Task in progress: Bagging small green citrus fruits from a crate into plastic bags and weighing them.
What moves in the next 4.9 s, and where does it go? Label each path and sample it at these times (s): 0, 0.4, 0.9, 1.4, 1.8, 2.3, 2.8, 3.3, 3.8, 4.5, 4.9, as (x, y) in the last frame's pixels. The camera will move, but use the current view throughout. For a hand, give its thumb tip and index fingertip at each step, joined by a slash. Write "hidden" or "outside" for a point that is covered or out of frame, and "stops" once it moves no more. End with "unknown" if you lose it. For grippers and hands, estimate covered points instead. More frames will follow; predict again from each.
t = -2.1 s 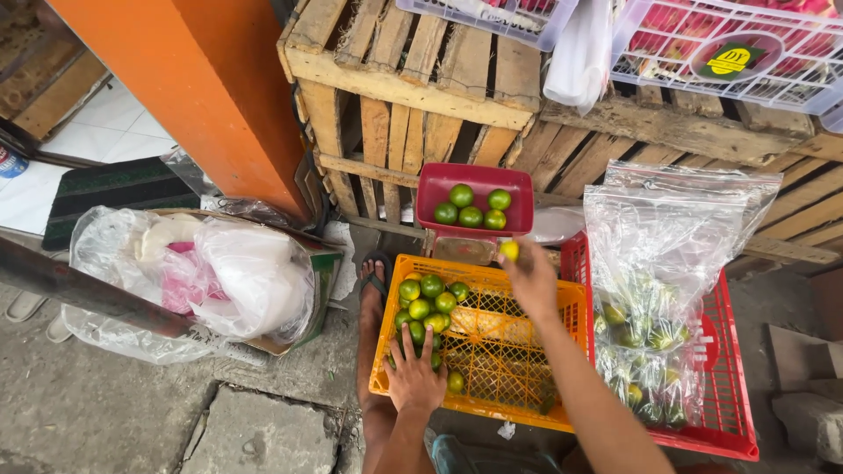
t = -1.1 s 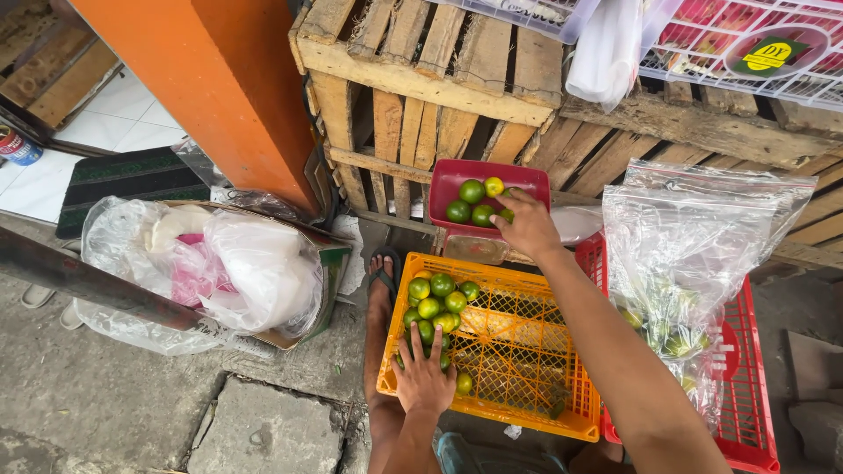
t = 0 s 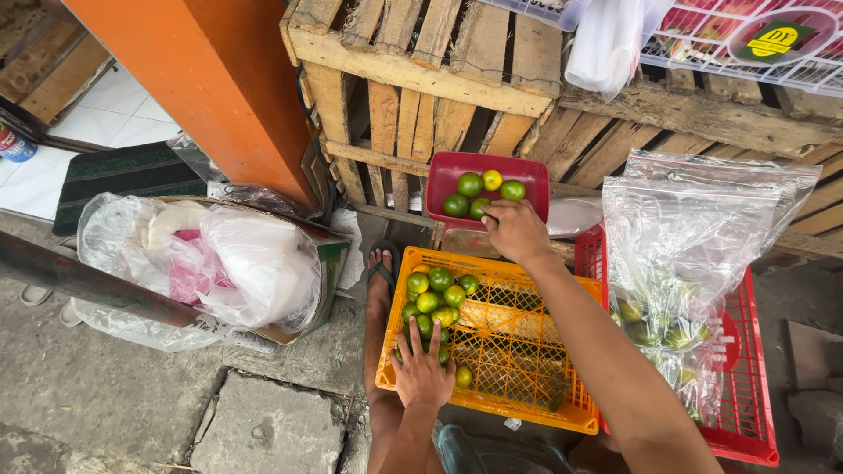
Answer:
clear zip plastic bag: hidden hidden hidden hidden hidden hidden (574, 210) (570, 205) (578, 200) (634, 276) (626, 364)
left hand: (453, 360)/(436, 319) (452, 360)/(435, 320) (452, 360)/(435, 320) (453, 360)/(436, 320) (453, 360)/(436, 320) (452, 359)/(435, 319) (452, 357)/(434, 318) (453, 358)/(434, 319) (454, 359)/(435, 320) (458, 365)/(430, 320) (580, 416)/(527, 336)
right hand: (486, 218)/(482, 209) (492, 217)/(483, 210) (498, 221)/(485, 209) (498, 225)/(488, 207) (556, 248)/(543, 237) (542, 253)/(534, 259) (503, 239)/(530, 211) (572, 213)/(570, 221) (609, 188)/(607, 187) (729, 290)/(726, 287) (694, 370)/(688, 369)

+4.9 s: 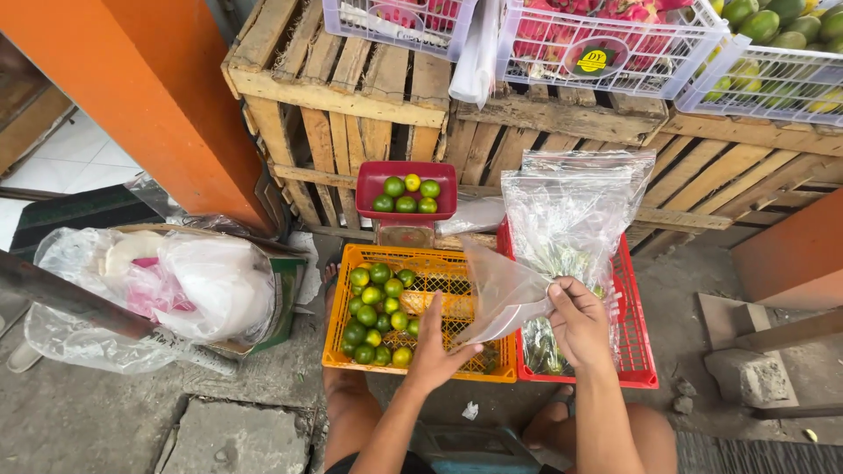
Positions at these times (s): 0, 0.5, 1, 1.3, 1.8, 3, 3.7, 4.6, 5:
clear zip plastic bag: (504, 292) (473, 303) (438, 314) (439, 333) (426, 348) (450, 369) (451, 350) (448, 350) (441, 355)
left hand: (482, 346)/(439, 291) (464, 356)/(468, 347) (442, 360)/(437, 366) (399, 386)/(358, 355) (349, 395)/(343, 372) (374, 376)/(370, 375) (368, 363)/(364, 355) (370, 370)/(366, 360) (358, 376)/(358, 363)
right hand: (553, 289)/(549, 289) (520, 316)/(520, 290) (463, 367)/(464, 357) (468, 369)/(456, 355) (503, 376)/(505, 358) (518, 359)/(527, 365) (530, 350)/(535, 335) (530, 354)/(527, 345) (531, 353)/(517, 350)

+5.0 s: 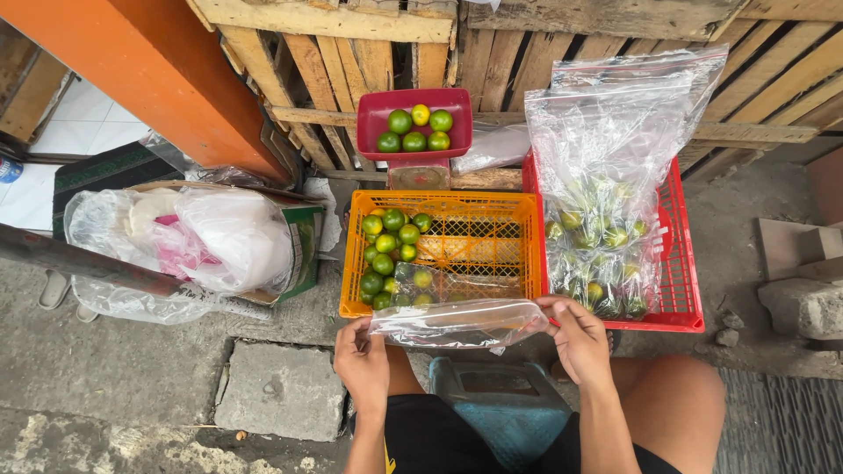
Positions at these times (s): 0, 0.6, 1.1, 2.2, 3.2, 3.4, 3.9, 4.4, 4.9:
clear zip plastic bag: (458, 311) (452, 325) (451, 326) (455, 325) (473, 309) (480, 310) (483, 323) (489, 320) (484, 303)
left hand: (373, 333)/(372, 320) (370, 339)/(367, 328) (369, 338)/(366, 337) (370, 342)/(367, 339) (402, 333)/(398, 329) (412, 333)/(408, 340) (398, 328)/(394, 332) (425, 345)/(416, 322) (400, 325)/(395, 318)
right hand: (559, 306)/(542, 303) (518, 342)/(509, 342) (511, 342)/(513, 355) (526, 331)/(512, 326) (564, 313)/(565, 297) (562, 310)/(562, 297) (563, 301)/(549, 300) (565, 333)/(554, 294) (572, 323)/(570, 293)

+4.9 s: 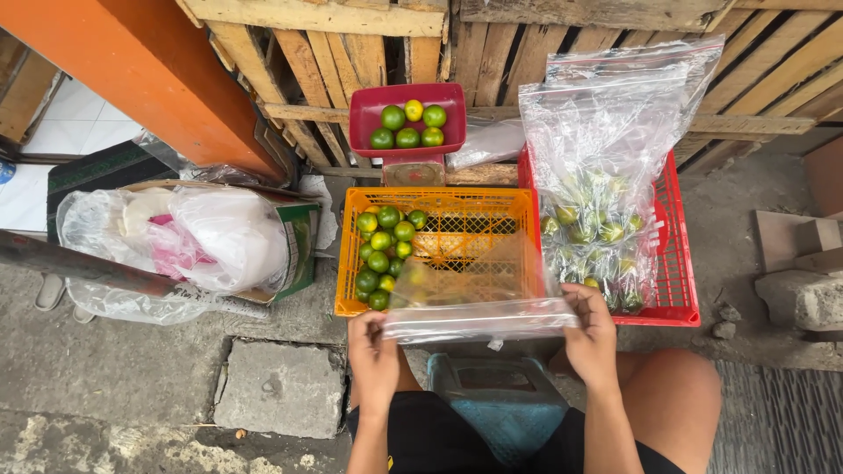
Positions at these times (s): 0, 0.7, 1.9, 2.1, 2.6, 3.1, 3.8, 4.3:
clear zip plastic bag: (477, 300) (497, 314) (462, 286) (466, 275) (488, 315) (485, 317) (473, 292) (501, 318)
left hand: (393, 323)/(388, 316) (426, 339)/(416, 349) (375, 335)/(363, 314) (386, 323)/(372, 317) (414, 330)/(410, 339) (397, 329)/(398, 315) (385, 321)/(376, 303) (426, 334)/(420, 334)
right hand: (565, 319)/(563, 289) (586, 308)/(586, 287) (560, 315)/(552, 293) (566, 306)/(566, 295) (567, 302)/(565, 305) (581, 301)/(584, 303) (552, 310)/(564, 302) (591, 311)/(589, 302)

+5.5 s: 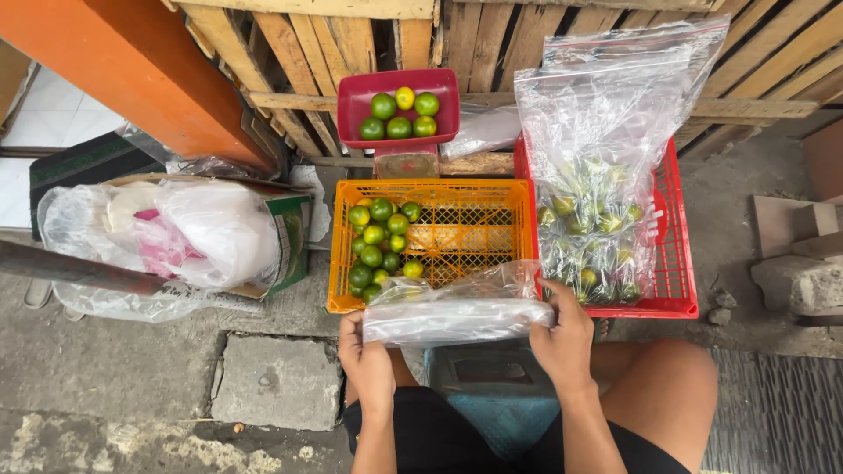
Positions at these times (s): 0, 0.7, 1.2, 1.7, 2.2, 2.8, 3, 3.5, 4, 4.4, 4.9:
clear zip plastic bag: (458, 311) (472, 303) (446, 277) (469, 252) (493, 251) (485, 254) stops
green citrus fruit: (427, 104) (427, 104) (427, 104) (427, 104) (427, 104) (427, 104) (427, 104) (426, 99) (422, 85) (472, 231) (479, 290)
left hand: (374, 327)/(374, 319) (443, 320)/(427, 308) (449, 305)/(428, 294) (463, 269)/(451, 266) (531, 284)/(509, 292) (392, 270)/(383, 253) (396, 274)/(377, 252) (386, 272)/(374, 255) (384, 273)/(373, 255) stops
right hand: (536, 318)/(541, 282) (540, 319)/(532, 284) (484, 305)/(470, 273) (473, 267)/(466, 241) (495, 251)/(477, 240) (475, 241)/(471, 240) (455, 171)/(447, 164) (423, 107)/(425, 86) (413, 97)/(415, 71) (465, 240)/(461, 225) (499, 295)/(491, 294)

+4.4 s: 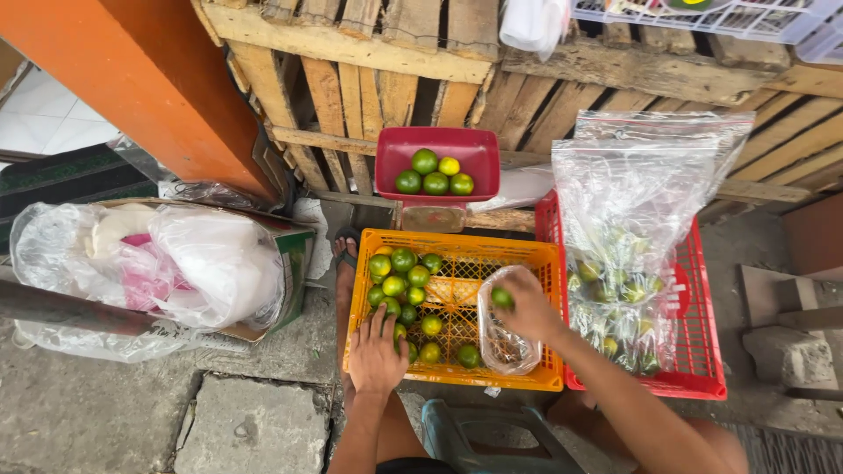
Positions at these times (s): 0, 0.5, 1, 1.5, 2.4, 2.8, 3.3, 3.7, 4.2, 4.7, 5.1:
small yellow citrus fruit: (449, 166) (449, 166) (449, 166) (449, 166) (449, 166) (449, 166) (449, 166) (449, 166) (463, 183) (467, 159) (502, 334)
green citrus fruit: (502, 298) (498, 356) stops
yellowish-green citrus fruit: (461, 184) (461, 184) (461, 184) (458, 182) (470, 169) (514, 336) (517, 346) (516, 324) (516, 324) (516, 324) hidden
right hand: (494, 307)/(490, 291) (519, 363)/(510, 361) (491, 281)/(484, 286) (441, 202)/(452, 189) (456, 185)/(465, 159) (504, 349)/(498, 335) (518, 360)/(510, 337) (514, 360)/(509, 347) (468, 193)/(462, 179) (460, 165)/(458, 151) (490, 345)/(491, 343)

